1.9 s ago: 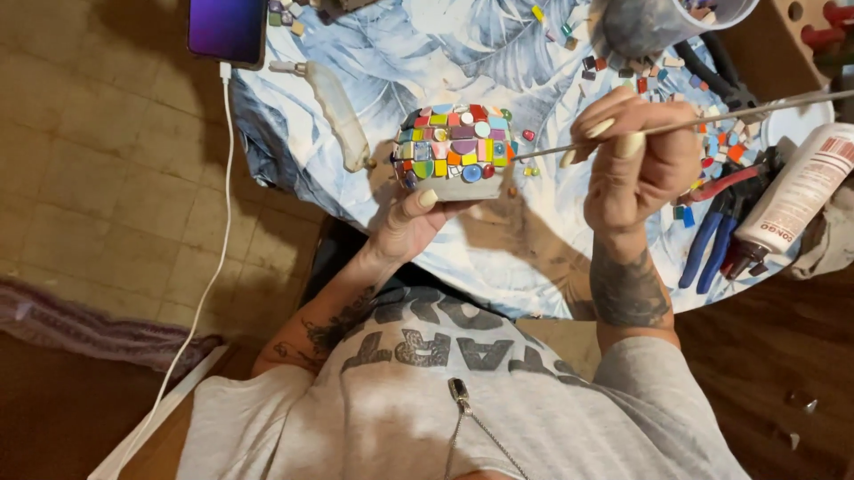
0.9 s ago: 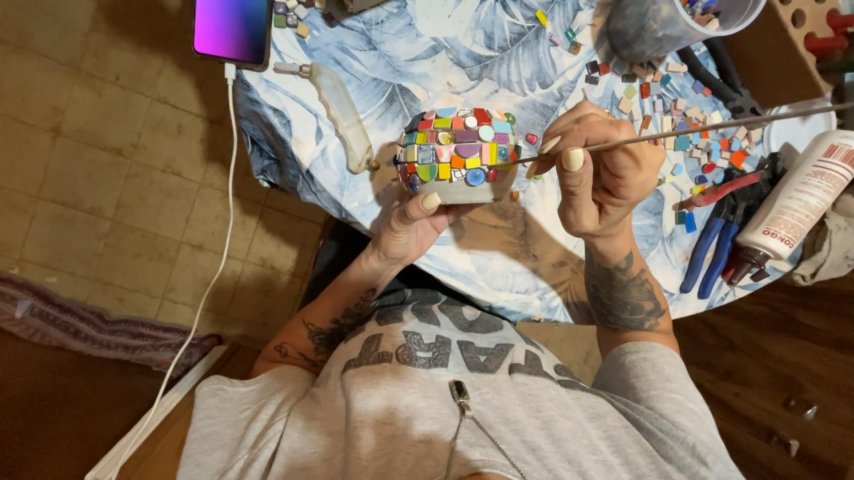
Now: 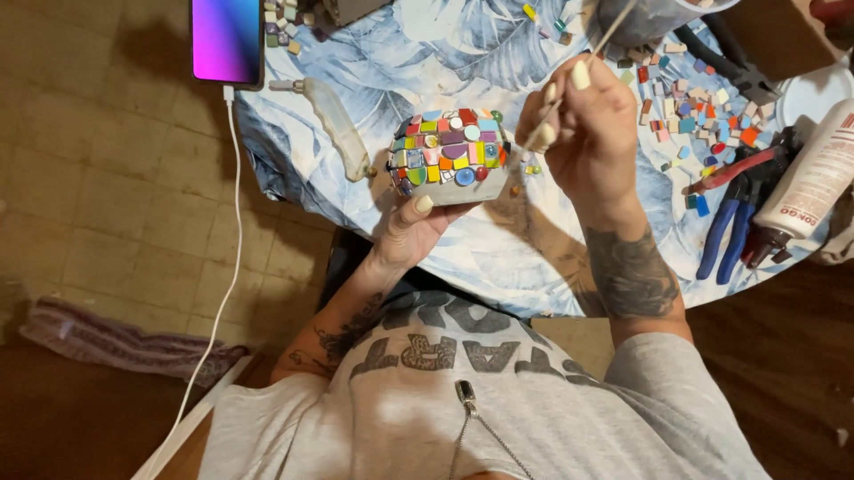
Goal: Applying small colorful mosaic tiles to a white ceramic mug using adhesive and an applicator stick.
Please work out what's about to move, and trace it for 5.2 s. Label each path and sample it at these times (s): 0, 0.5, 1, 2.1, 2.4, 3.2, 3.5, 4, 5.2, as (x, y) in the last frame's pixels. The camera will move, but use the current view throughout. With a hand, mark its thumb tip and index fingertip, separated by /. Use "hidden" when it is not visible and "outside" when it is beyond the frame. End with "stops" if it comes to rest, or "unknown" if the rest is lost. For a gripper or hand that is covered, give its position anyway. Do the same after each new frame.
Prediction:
thin applicator stick: (574, 77) (647, 160) stops
left hand: (430, 200)/(446, 148) (426, 200)/(445, 149) (422, 200)/(443, 155) (411, 195)/(437, 147) (417, 197)/(445, 143) stops
right hand: (569, 79)/(556, 104) (679, 152)/(678, 155) (481, 252)/(502, 192) (529, 239)/(556, 191) (637, 215)/(641, 214) (580, 208)/(593, 222) (584, 209)/(588, 230) (580, 208)/(581, 232) (572, 211)/(579, 236)

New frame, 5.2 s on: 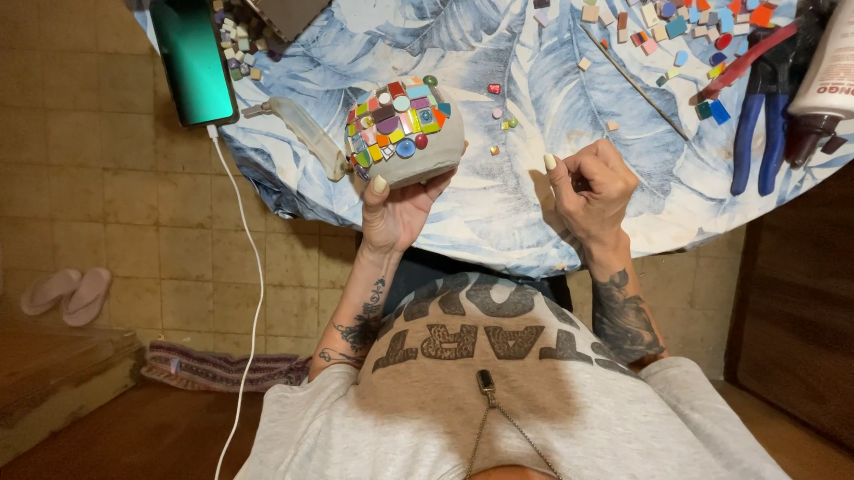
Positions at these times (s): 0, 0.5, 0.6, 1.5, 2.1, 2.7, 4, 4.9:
mosaic-tiled ceramic pot: (404, 132) (405, 133) (405, 132) (438, 215) (492, 163) (489, 159) (489, 162) (439, 160)
left hand: (378, 178)/(397, 127) (378, 180)/(401, 127) (377, 180)/(399, 126) (410, 238)/(440, 157) (501, 246)/(485, 163) (505, 240)/(481, 165) (498, 213)/(480, 146) (458, 221)/(424, 158)
right hand: (548, 155)/(565, 180) (546, 155)/(562, 180) (546, 155)/(562, 180) (447, 266)/(485, 161) (497, 222)/(517, 140) (504, 206)/(524, 119) (513, 201)/(538, 136) (594, 117)/(596, 100)

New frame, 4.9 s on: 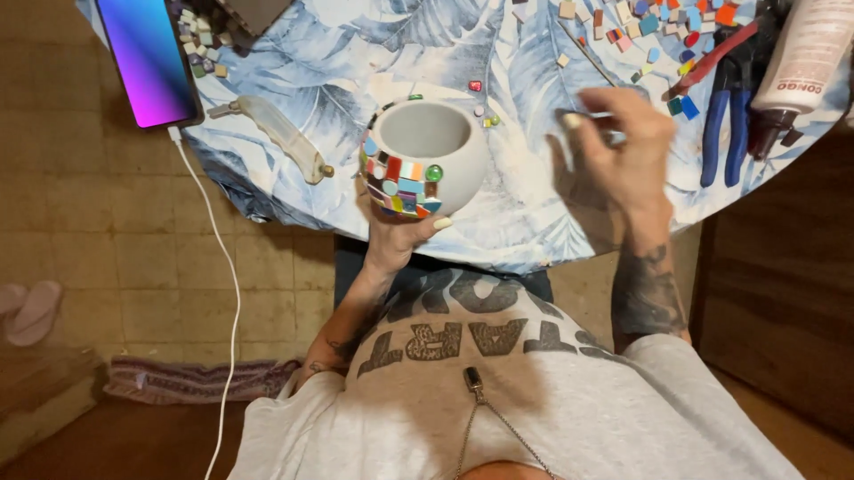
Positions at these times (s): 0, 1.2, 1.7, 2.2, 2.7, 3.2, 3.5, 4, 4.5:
mosaic-tiled ceramic pot: (423, 157) (412, 146) (420, 149) (415, 154) (409, 150) (401, 157) (402, 156) (404, 156) (422, 146)
white glue bottle: (805, 64) (805, 64) (805, 64) (843, 34) (610, 119) (606, 102) (599, 101) (527, 146) (556, 125)
small red glass tile: (475, 87) (449, 154) (577, 125) stops
left hand: (444, 220)/(408, 156) (439, 208)/(431, 168) (436, 210)/(408, 146) (436, 216)/(421, 155) (425, 211)/(420, 162) (411, 221)/(413, 166) (417, 221)/(419, 176) (418, 218)/(416, 171) (444, 210)/(416, 152)
right hand: (578, 112)/(580, 95) (446, 155)/(450, 146) (604, 100)/(607, 76) (810, 40)/(845, 34) (574, 179)/(671, 88) (574, 147)/(681, 101) (567, 147)/(671, 96) (535, 163)/(597, 104) (559, 147)/(631, 72)

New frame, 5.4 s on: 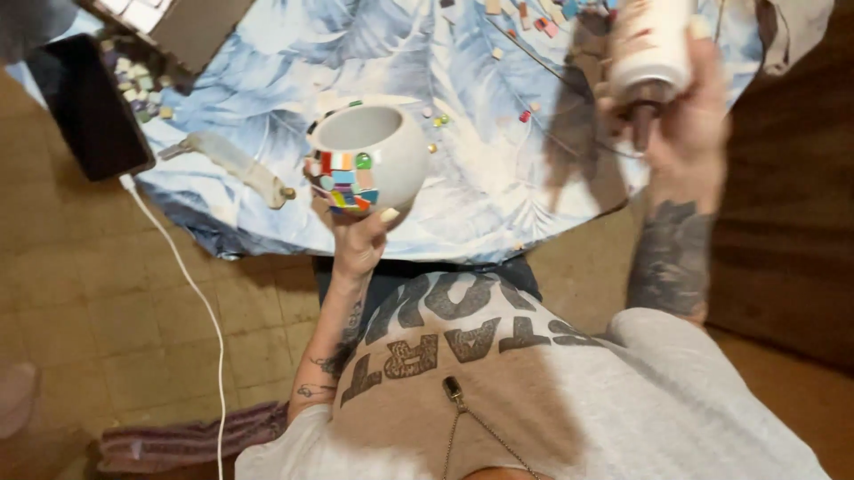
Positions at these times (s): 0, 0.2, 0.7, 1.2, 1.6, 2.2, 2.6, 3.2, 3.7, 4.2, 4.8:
white glue bottle: (651, 51) (752, 50) (709, 39) stops
small red glass tile: (524, 116) (524, 116) (524, 116) (519, 121) (518, 127) (494, 131) (475, 135) (395, 162) (386, 165) stops
left hand: (392, 211)/(347, 152) (390, 215)/(364, 177) (382, 214)/(343, 163) (384, 215)/(335, 160) (386, 215)/(325, 160) (390, 210)/(346, 153) (402, 207)/(365, 168) (400, 206)/(363, 158) stops
right hand: (693, 36)/(627, 21) (751, 36)/(764, 18) (610, 79)/(613, 63) (528, 116)/(529, 108) (532, 126)/(527, 106) (517, 124)/(514, 111) (475, 138)/(481, 111) (372, 177)/(382, 152) (371, 175)/(373, 150) (372, 175)/(364, 152) (373, 176)/(366, 157)

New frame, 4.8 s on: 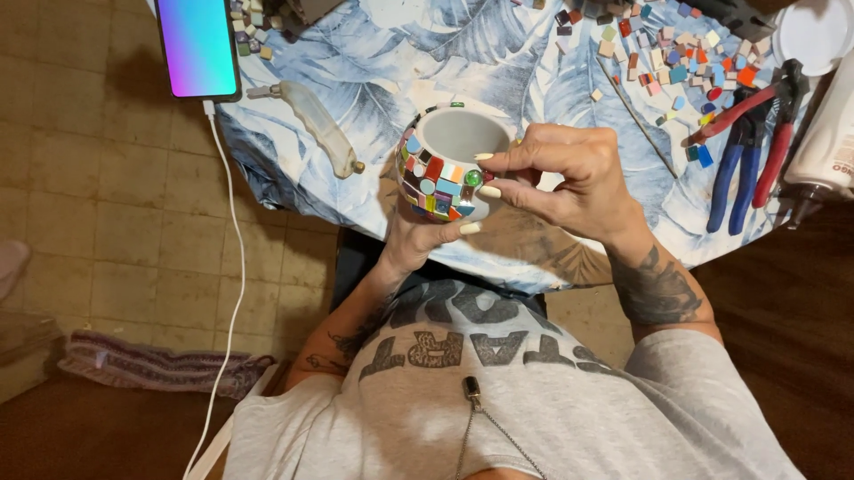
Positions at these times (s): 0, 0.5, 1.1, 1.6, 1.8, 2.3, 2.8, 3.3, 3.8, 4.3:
small red glass tile: (487, 176) (491, 179) (495, 186) (478, 178) (468, 174) (484, 183) (485, 183) (490, 183) stops
left hand: (476, 226)/(462, 161) (474, 232)/(460, 168) (475, 235)/(463, 172) (471, 231)/(460, 184) (471, 230)/(462, 184) (473, 238)/(460, 181) (471, 233)/(457, 172) (472, 236)/(459, 177) (472, 235)/(461, 182) (474, 232)/(461, 175)
right hand: (482, 181)/(484, 161) (488, 182)/(492, 170) (492, 188)/(495, 176) (497, 208)/(498, 166) (496, 203)/(499, 158) (488, 188)/(488, 162) (490, 183)/(490, 164) stops

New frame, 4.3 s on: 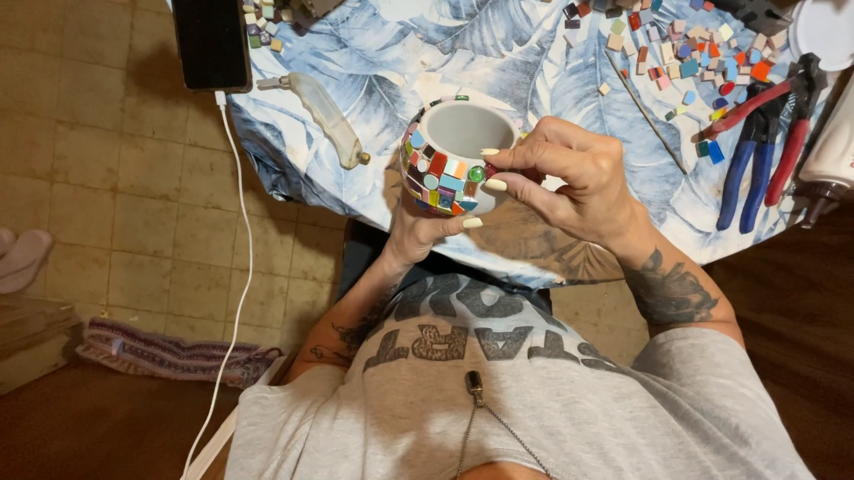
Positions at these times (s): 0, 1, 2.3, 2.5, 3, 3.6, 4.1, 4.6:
right hand: (493, 171)/(492, 155) (502, 181)/(486, 137) (483, 175)/(483, 162) (483, 176)/(482, 162) (482, 179)/(484, 159) (480, 179)/(483, 159) (487, 171)/(476, 139) (486, 177)/(486, 147)

